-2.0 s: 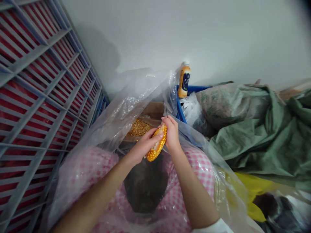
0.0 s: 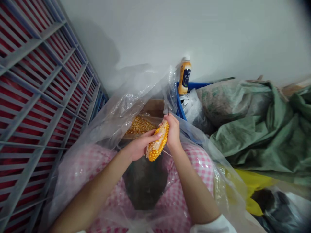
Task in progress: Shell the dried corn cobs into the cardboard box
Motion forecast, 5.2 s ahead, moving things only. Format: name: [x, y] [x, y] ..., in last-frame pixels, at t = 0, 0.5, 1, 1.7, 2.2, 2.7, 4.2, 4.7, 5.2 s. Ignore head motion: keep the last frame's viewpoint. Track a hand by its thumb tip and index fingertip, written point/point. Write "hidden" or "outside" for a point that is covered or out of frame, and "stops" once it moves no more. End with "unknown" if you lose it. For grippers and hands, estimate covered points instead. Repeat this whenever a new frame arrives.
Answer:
dried yellow corn cob: [158, 141] [156, 141] [159, 138] [161, 136] [164, 134] [167, 131] [141, 127] [144, 123] [143, 124]
small green-handled screwdriver: [169, 115] [165, 116] [169, 114] hidden hidden hidden [168, 127] [158, 133] [158, 128]
left hand: [163, 136]/[166, 132] [166, 138]/[165, 130] [166, 136]/[163, 126] [163, 134]/[164, 130] [160, 131]/[162, 127] [163, 140]/[165, 131] [133, 112]/[148, 116] [137, 115]/[144, 118] [134, 113]/[143, 115]
right hand: [165, 117]/[166, 121] [161, 117]/[164, 122] [165, 114]/[168, 121] [169, 113]/[172, 119] [175, 112]/[175, 117] unknown

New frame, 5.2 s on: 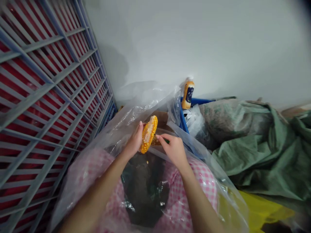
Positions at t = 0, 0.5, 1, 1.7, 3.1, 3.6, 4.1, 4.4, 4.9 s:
dried yellow corn cob: [149, 134] [151, 132] [151, 135] [152, 139] [149, 136] [149, 135] [150, 137] [149, 135] [148, 133]
small green-handled screwdriver: [163, 138] [163, 137] [166, 135] [161, 135] [158, 141] [160, 140] [158, 143] [156, 142] [158, 142]
left hand: [142, 123]/[149, 125] [145, 127]/[151, 137] [146, 130]/[152, 139] [148, 136]/[153, 143] [144, 133]/[150, 140] stops
right hand: [158, 136]/[156, 142] [160, 133]/[159, 145] [164, 132]/[165, 140] [159, 133]/[159, 140] [156, 138]/[156, 146] [157, 137]/[158, 146] [156, 140]/[156, 147] [154, 138]/[153, 146] [155, 140]/[158, 148]

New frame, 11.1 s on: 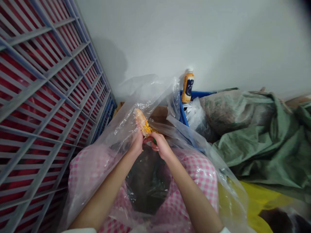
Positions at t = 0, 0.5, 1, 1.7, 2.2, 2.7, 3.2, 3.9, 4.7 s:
left hand: [138, 122]/[147, 124] [140, 121]/[147, 122] [135, 119]/[138, 120] stops

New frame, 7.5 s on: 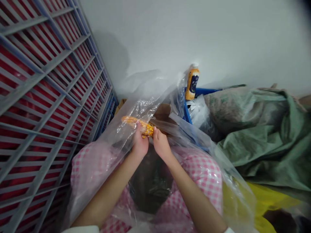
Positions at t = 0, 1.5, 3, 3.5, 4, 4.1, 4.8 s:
right hand: [155, 128]/[150, 134] [153, 128]/[152, 129] [156, 124]/[152, 131] [156, 124]/[152, 132] [163, 122]/[153, 128] [163, 122]/[154, 127] [159, 125]/[153, 130]

